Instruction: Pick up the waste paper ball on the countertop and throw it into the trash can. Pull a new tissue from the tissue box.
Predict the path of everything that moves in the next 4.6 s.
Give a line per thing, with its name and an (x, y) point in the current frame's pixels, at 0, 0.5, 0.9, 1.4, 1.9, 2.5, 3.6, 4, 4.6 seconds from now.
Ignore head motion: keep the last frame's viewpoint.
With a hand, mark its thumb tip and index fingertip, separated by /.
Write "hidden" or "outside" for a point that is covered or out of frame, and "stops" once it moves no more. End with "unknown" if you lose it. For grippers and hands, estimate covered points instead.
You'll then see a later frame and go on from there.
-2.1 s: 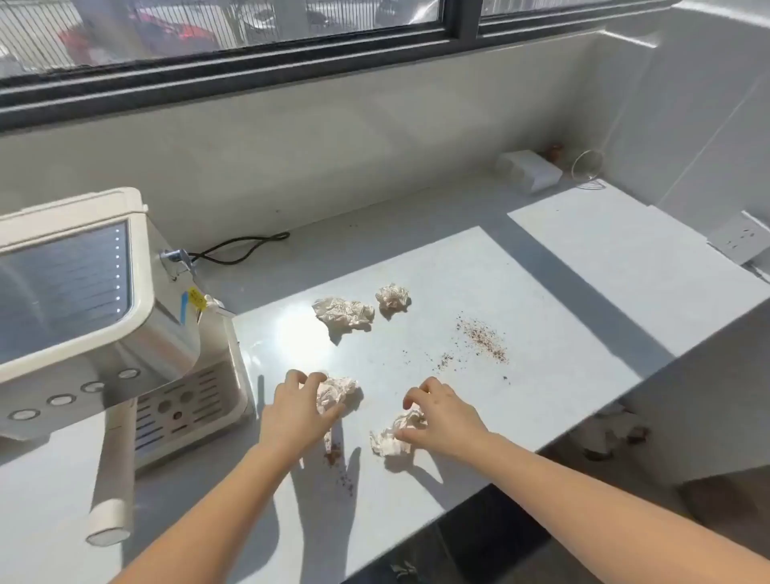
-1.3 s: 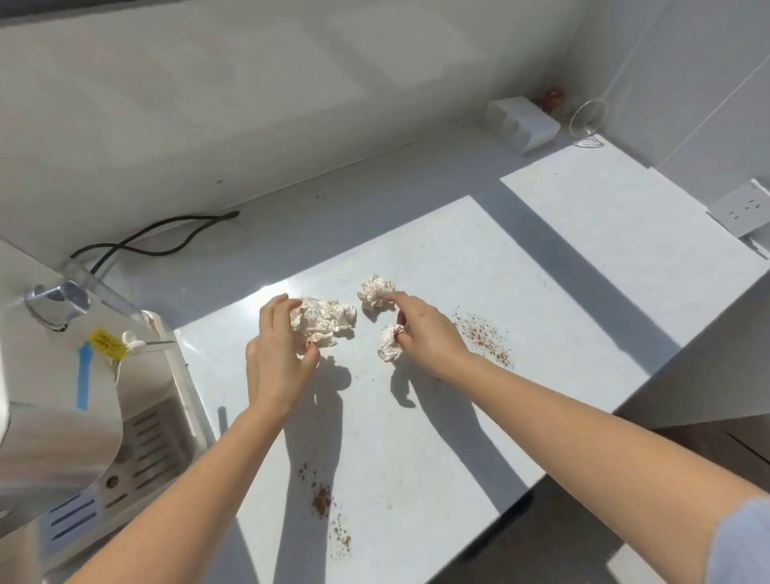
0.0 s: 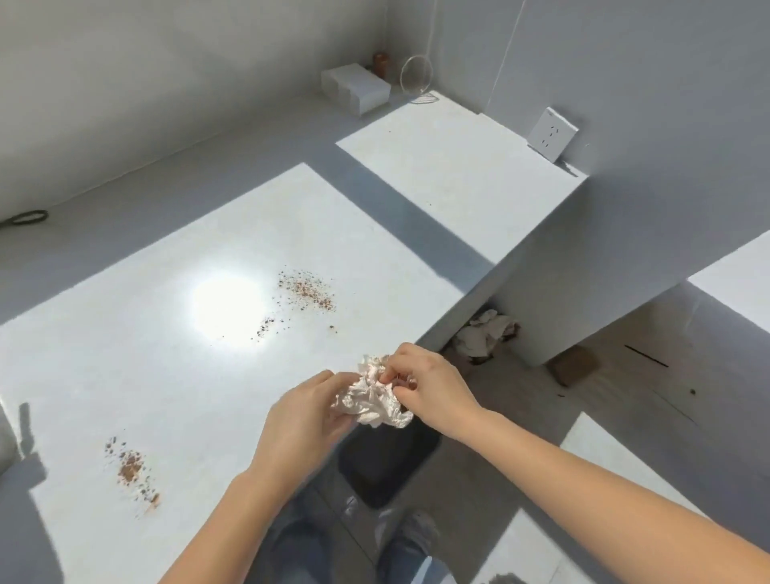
crumpled paper ball: (357, 401) (397, 489) (389, 470) (399, 433) hidden hidden hidden hidden hidden
crumpled paper ball: (392, 409) (463, 481) (415, 460) (416, 433) hidden hidden hidden hidden hidden
large crumpled paper ball: (367, 397) (397, 461) (386, 449) (402, 425) hidden hidden hidden hidden hidden
small crumpled paper ball: (378, 373) (459, 459) (414, 441) (410, 415) hidden hidden hidden hidden hidden
left hand: (361, 413)/(368, 382) (404, 470)/(401, 477) (399, 456)/(386, 458) (411, 439)/(390, 433) (435, 412)/(402, 359) outside outside outside outside
right hand: (397, 387)/(382, 387) (474, 475)/(460, 465) (425, 461)/(417, 442) (428, 448)/(428, 428) (433, 401)/(433, 352) outside outside outside outside

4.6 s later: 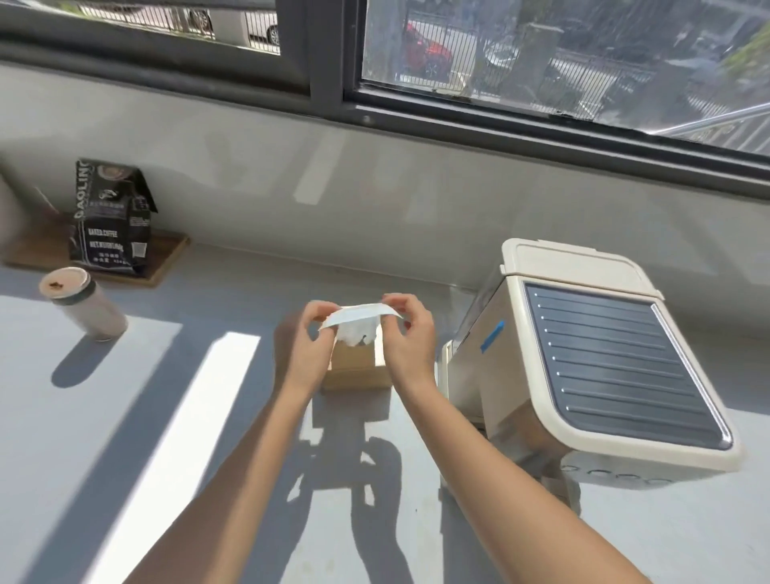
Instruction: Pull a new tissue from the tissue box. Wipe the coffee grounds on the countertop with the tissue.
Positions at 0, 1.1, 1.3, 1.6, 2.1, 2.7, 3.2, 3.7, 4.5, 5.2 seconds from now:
white tissue sheet: (359, 321) (350, 377) (352, 383) (358, 382) (360, 345) (429, 438) outside outside outside outside
left hand: (334, 323)/(341, 316) (343, 347)/(334, 362) (342, 349)/(342, 358) (348, 340)/(349, 344) (347, 321)/(349, 315) (436, 393)/(439, 375) outside outside outside outside/(601, 571)
right hand: (387, 315)/(377, 304) (362, 332)/(349, 345) (364, 334)/(351, 351) (363, 323)/(355, 322) (374, 311)/(358, 305) (461, 367)/(466, 303) outside outside outside outside

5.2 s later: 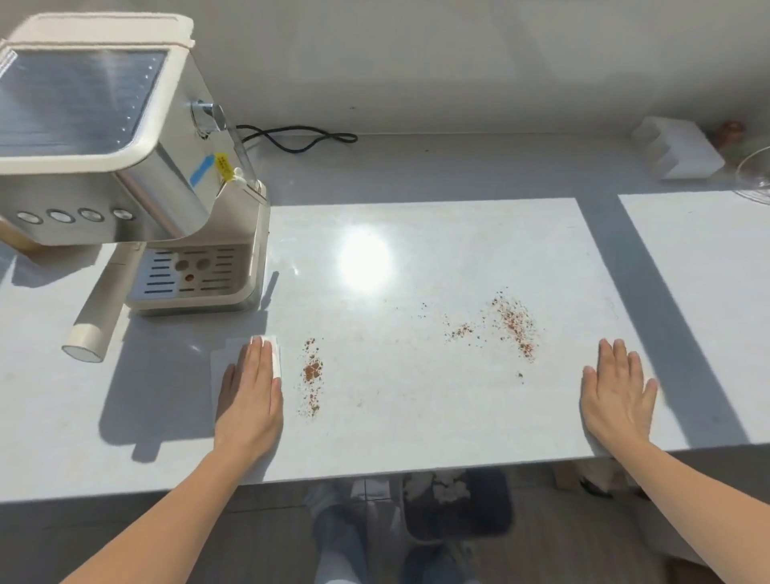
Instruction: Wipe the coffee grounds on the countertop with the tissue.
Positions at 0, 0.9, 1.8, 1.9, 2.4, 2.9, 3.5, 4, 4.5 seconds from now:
white tissue sheet: (244, 378) (424, 385) (367, 409) (354, 406) (394, 294) (375, 327) (354, 361) (364, 391) (457, 404)
left hand: (272, 378)/(262, 342) (453, 384)/(439, 346) (389, 403)/(373, 366) (377, 400)/(359, 364) (413, 299)/(411, 269) (395, 336)/(393, 302) (374, 357)/(358, 324) (387, 392)/(367, 356) (478, 392)/(438, 367)
right hand: (594, 372)/(608, 346) (588, 365)/(596, 334) (585, 354)/(582, 329) (587, 336)/(581, 312) (577, 322)/(577, 295) stops

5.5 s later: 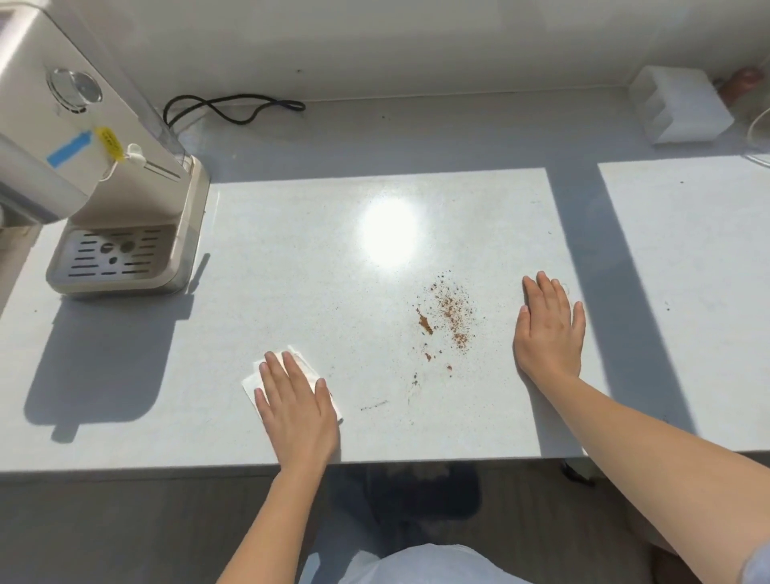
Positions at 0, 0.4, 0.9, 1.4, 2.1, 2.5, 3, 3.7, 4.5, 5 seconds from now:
white tissue sheet: (290, 391) (334, 358) (312, 373) (246, 369) (262, 339) (241, 305) (294, 311) (333, 222) (459, 341) (390, 258)
brown coffee grounds: (448, 315) (448, 315) (448, 315) (448, 315) (448, 315) (448, 315) (448, 315) (448, 315) (416, 378) (427, 374)
left hand: (314, 382)/(279, 355) (357, 352)/(337, 314) (336, 373)/(313, 337) (269, 363)/(235, 340) (282, 336)/(252, 310) (260, 304)/(237, 277) (315, 314)/(307, 279) (352, 225)/(352, 197) (454, 363)/(492, 350) (404, 265)/(419, 240)
right hand: (530, 310)/(532, 280) (530, 311)/(531, 281) (530, 310)/(531, 280) (529, 310)/(531, 280) (530, 309)/(531, 280) (529, 310)/(531, 280) (527, 308)/(529, 283) (515, 296)/(526, 268) (526, 294)/(527, 269) (525, 296)/(528, 268)

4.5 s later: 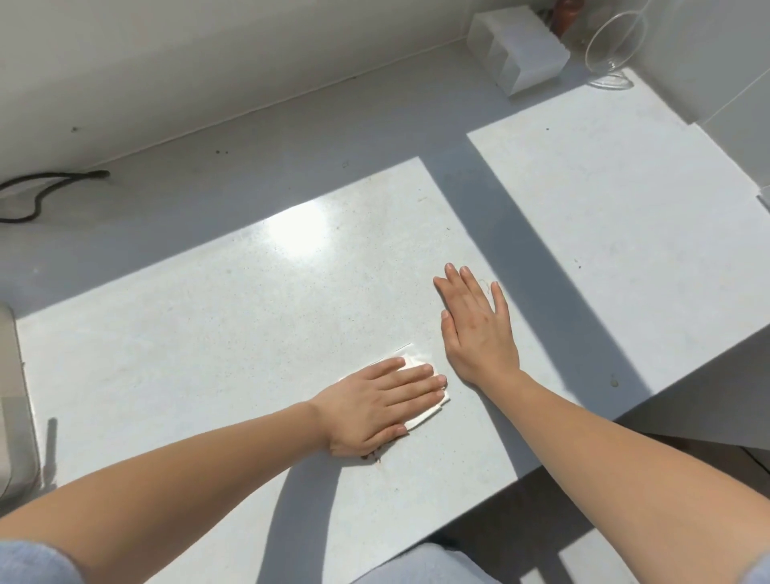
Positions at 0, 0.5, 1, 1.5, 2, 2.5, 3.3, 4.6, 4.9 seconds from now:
white tissue sheet: (403, 391) (292, 329) (353, 365) (344, 406) (151, 492) (298, 504) (193, 339) (401, 327) (446, 330)
brown coffee grounds: (374, 455) (383, 443) stops
left hand: (407, 420)/(439, 385) (311, 333)/(317, 293) (370, 383)/(387, 342) (368, 422)/(379, 376) (178, 477)/(152, 441) (328, 498)/(294, 455) (218, 329)/(192, 299) (246, 503)/(201, 480) (247, 501)/(199, 480)
right hand: (451, 309)/(441, 278) (450, 311)/(442, 277) (450, 310)/(442, 275) (448, 310)/(441, 277) (447, 308)/(440, 277) (446, 312)/(440, 278) (446, 310)/(440, 278) (369, 328)/(339, 304) (416, 325)/(410, 283)

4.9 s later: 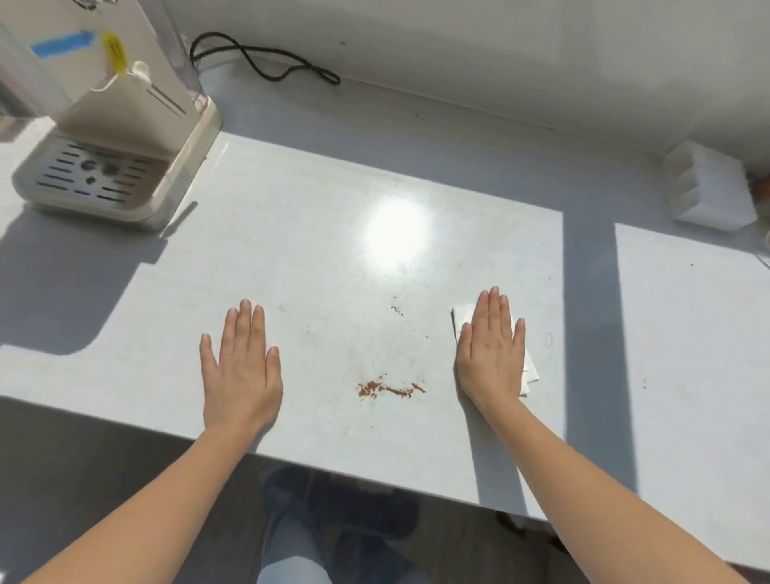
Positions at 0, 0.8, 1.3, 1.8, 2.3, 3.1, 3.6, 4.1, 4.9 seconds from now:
white tissue sheet: (493, 349) (430, 313) (385, 311) (368, 300) (267, 307) (355, 245) (489, 340) (413, 385) (314, 404)
brown coffee grounds: (387, 389) (387, 389) (387, 389) (387, 389) (387, 389) (387, 389) (387, 389) (372, 390) (282, 436)
left hand: (267, 347)/(251, 307) (267, 348)/(251, 307) (267, 348)/(250, 308) (240, 335)/(241, 301) (180, 320)/(170, 291) (176, 322)/(169, 291) (182, 322)/(170, 291) (197, 325)/(173, 293) (193, 324)/(169, 291)
right hand: (473, 327)/(490, 294) (405, 293)/(415, 257) (360, 311)/(347, 273) (340, 292)/(334, 254) (238, 318)/(227, 280) (331, 248)/(317, 218) (466, 323)/(473, 285) (400, 358)/(429, 328) (292, 398)/(282, 356)

